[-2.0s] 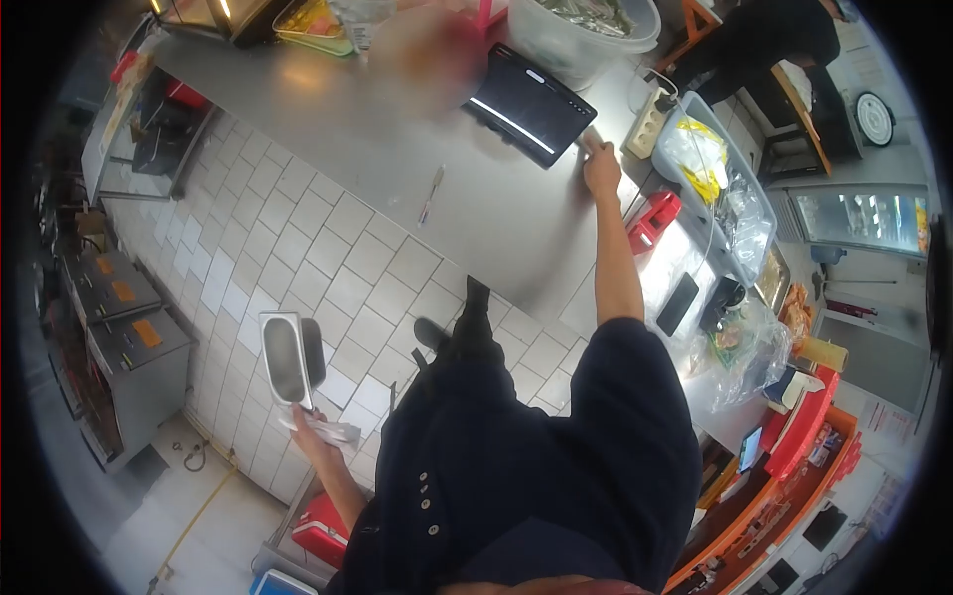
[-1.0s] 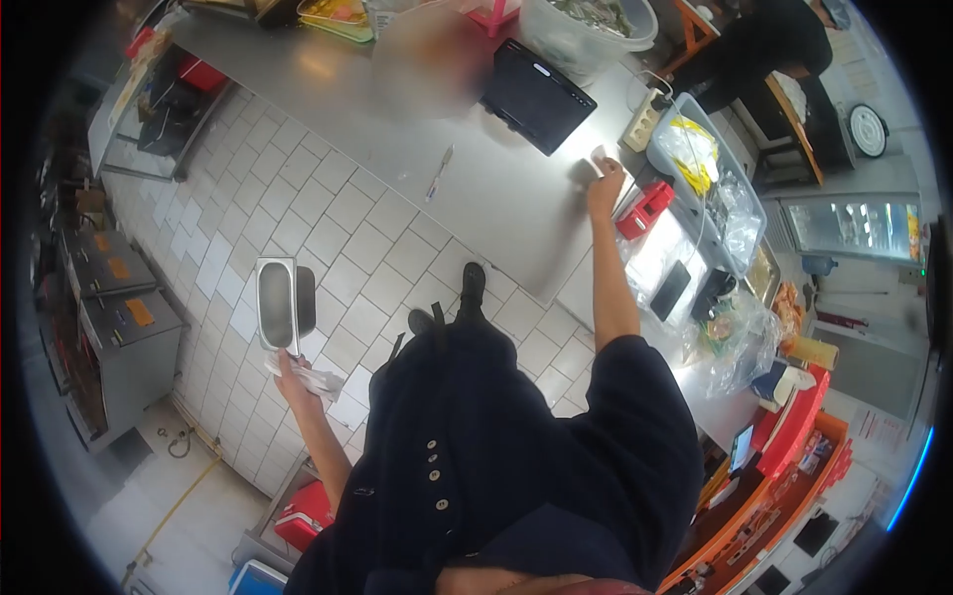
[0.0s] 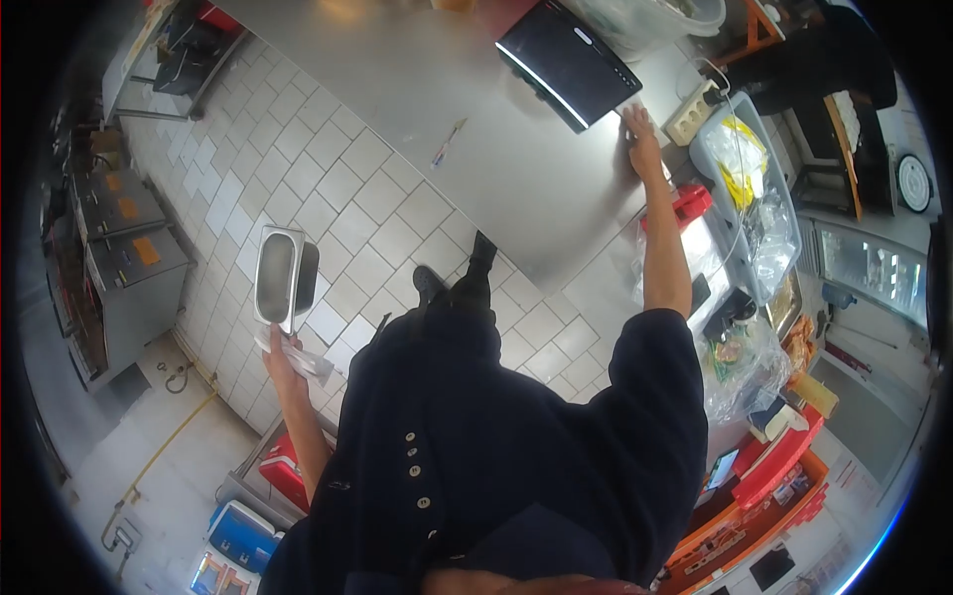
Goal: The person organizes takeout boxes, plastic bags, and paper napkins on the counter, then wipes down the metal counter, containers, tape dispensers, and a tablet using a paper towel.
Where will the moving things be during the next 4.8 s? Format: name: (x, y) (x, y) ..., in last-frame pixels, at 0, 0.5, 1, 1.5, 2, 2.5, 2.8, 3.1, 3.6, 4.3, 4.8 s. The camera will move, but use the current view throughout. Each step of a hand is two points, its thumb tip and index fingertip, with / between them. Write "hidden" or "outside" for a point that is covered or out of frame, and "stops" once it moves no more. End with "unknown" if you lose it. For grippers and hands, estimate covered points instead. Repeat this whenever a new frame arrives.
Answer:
small stainless steel pan: (281, 277) (294, 265) (324, 222) (581, 190) (672, 188) stops
black tablet: (569, 64) (569, 64) (569, 64) (569, 64) (569, 64) (569, 64) (571, 68) (576, 82) (466, 64) (298, 153) (331, 149)
folded white paper towel: (631, 110) (442, 245) (413, 257) (597, 294) (583, 287) (568, 188) (542, 209) (528, 232) (628, 132) (618, 134) (618, 134)
crumpled white paper towel: (302, 358) (309, 348) (311, 312) (535, 269) (594, 247) (483, 28) (491, 23) (497, 38) (366, 67) (269, 260) (296, 263)
slim pen: (448, 141) (448, 141) (448, 141) (448, 141) (448, 141) (448, 141) (448, 141) (448, 141) (448, 141) (549, 182) hidden
left hand: (273, 324)/(278, 325) (282, 310)/(286, 311) (291, 270)/(295, 270) (548, 220)/(546, 224) (608, 199)/(603, 202) (527, 18)/(519, 11) (538, 26)/(549, 23) (537, 35)/(541, 36) (402, 36)/(413, 30) (252, 196)/(263, 191) (278, 198)/(286, 190)
right hand: (639, 147)/(623, 109) (461, 272)/(438, 254) (445, 290)/(412, 269) (595, 341)/(601, 309) (593, 328)/(598, 298) (570, 194)/(571, 163) (532, 198)/(543, 172) (515, 210)/(535, 189) (618, 130)/(628, 101) (541, 193)/(546, 201) (607, 81)/(610, 81)

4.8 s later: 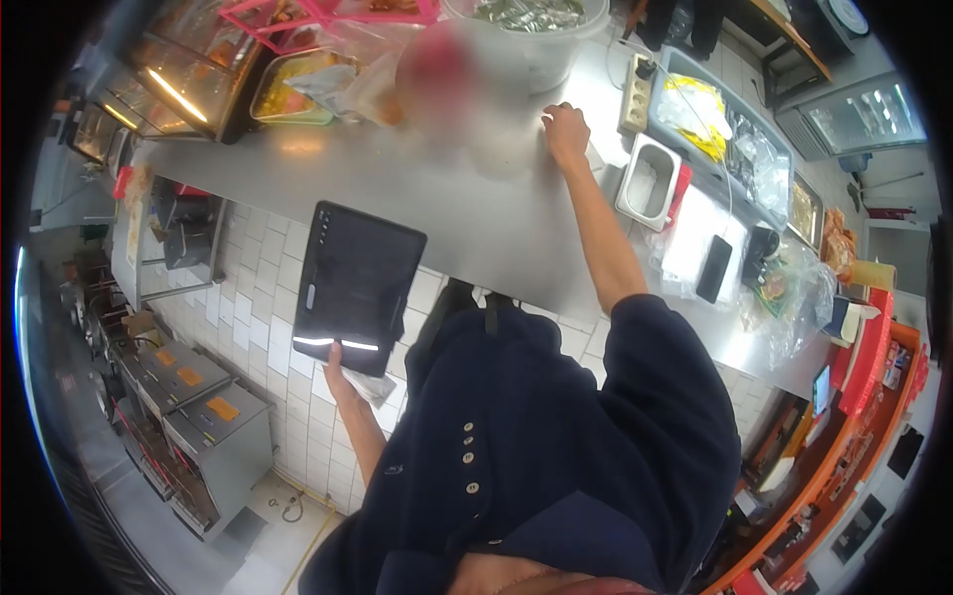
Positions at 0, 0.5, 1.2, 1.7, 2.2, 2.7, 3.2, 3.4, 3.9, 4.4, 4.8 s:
black tablet: (359, 287) (361, 304) (350, 293) (342, 286) (341, 300) (340, 323) (346, 272) (353, 267) (345, 295) (302, 365) (289, 387)
folded white paper towel: (590, 155) (581, 150) (567, 144) (576, 144) (579, 133) (619, 64) (592, 76) (613, 44) (542, 115) (454, 217) (468, 207)
crumpled white paper towel: (372, 387) (384, 399) (367, 386) (367, 376) (365, 389) (379, 407) (375, 367) (378, 362) (370, 384) (333, 441) (324, 454)
left hand: (336, 345)/(339, 333) (345, 361)/(345, 347) (327, 343)/(338, 334) (325, 336)/(337, 326) (326, 349)/(340, 337) (329, 367)/(346, 352) (331, 318)/(348, 308) (334, 310)/(350, 301) (327, 339)/(344, 332) (293, 412)/(298, 401) (284, 431)/(293, 419)
right hand: (547, 120)/(550, 118) (540, 115)/(541, 110) (558, 116)/(558, 116) (663, 166)/(667, 165) (582, 160)/(571, 130) (599, 63)/(600, 48) (581, 92)/(583, 66) (592, 57)/(597, 33) (413, 294)/(397, 280) (452, 240)/(444, 216) (465, 223)/(456, 198)

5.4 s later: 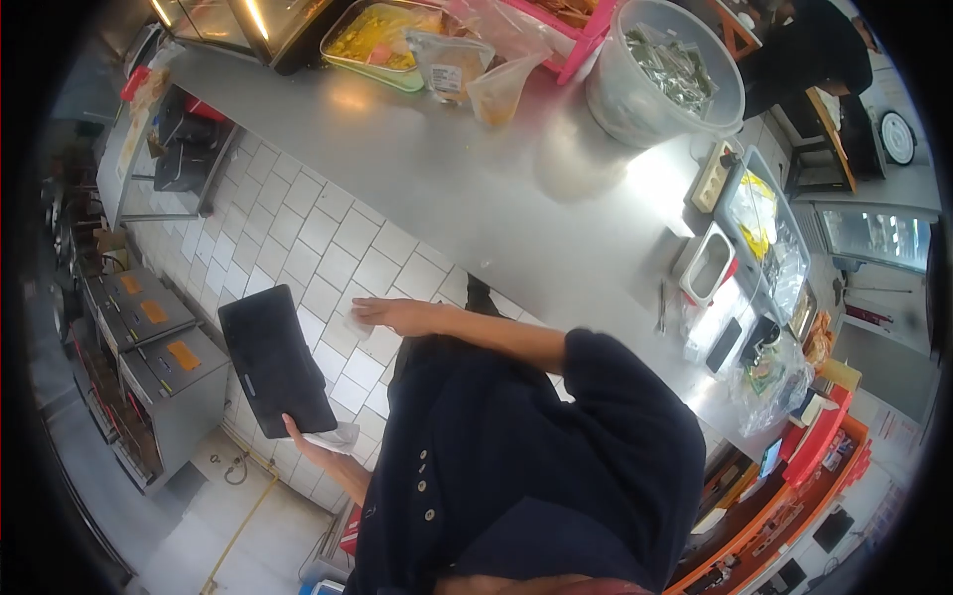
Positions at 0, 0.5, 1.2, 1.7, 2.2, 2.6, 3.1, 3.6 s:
black tablet: (277, 361) (273, 349) (271, 364) (261, 339) (254, 331) (261, 316) (325, 283) (548, 301)
folded white paper towel: (362, 317) (577, 129) (506, 199) (538, 208) stops
crumpled white paper towel: (335, 437) (333, 423) (330, 434) (307, 415) (290, 408) (285, 394) (290, 359) (460, 306)
left hand: (284, 416)/(292, 398) (280, 403)/(291, 389) (279, 413)/(289, 401) (261, 389)/(272, 373) (249, 379)/(259, 364) (250, 361)/(260, 348) (286, 318)/(288, 293) (504, 288)/(501, 268)
right hand: (383, 310)/(360, 300) (571, 150)/(573, 126) (517, 224)/(498, 202) (480, 274)/(479, 263) (512, 277)/(506, 275) (518, 374)/(523, 370) (515, 374)/(519, 378) (626, 319)/(622, 293)

